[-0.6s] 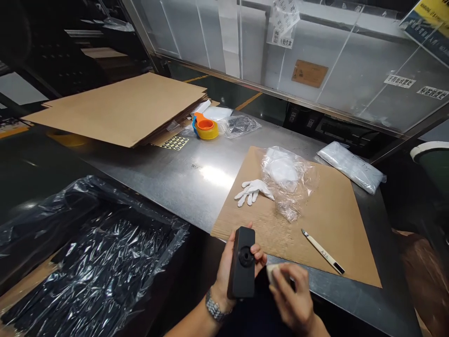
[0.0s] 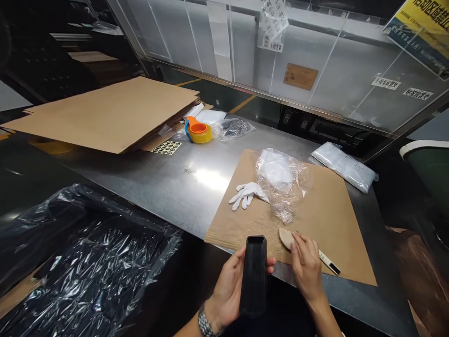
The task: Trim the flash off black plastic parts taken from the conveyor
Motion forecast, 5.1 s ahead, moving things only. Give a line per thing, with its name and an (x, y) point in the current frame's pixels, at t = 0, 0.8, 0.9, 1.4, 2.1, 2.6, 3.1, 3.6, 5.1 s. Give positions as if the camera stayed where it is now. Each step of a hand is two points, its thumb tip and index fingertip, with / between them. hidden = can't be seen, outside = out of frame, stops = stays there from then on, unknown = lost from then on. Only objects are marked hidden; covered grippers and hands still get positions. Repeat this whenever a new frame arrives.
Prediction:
black rectangular plastic housing: (254, 275) (241, 255) (238, 253) (231, 251) (228, 251) (226, 253) (221, 254) (207, 257) (202, 263)
utility knife: (323, 257) (284, 301) (271, 310) (251, 317) (250, 314) (249, 317) (248, 315) (245, 307) (247, 305)
left hand: (252, 248)/(266, 256) (231, 232)/(238, 220) (226, 230)/(233, 217) (217, 230)/(225, 217) (211, 233)/(219, 216) (209, 238)/(217, 218) (200, 242)/(207, 219) (178, 254)/(186, 227) (170, 273)/(175, 239)
right hand: (295, 246)/(293, 233) (280, 277)/(273, 285) (268, 291)/(262, 310) (246, 300)/(248, 331) (246, 300)/(251, 332) (245, 304)/(249, 335) (243, 303)/(245, 328) (255, 307)/(245, 284) (252, 311)/(246, 286)

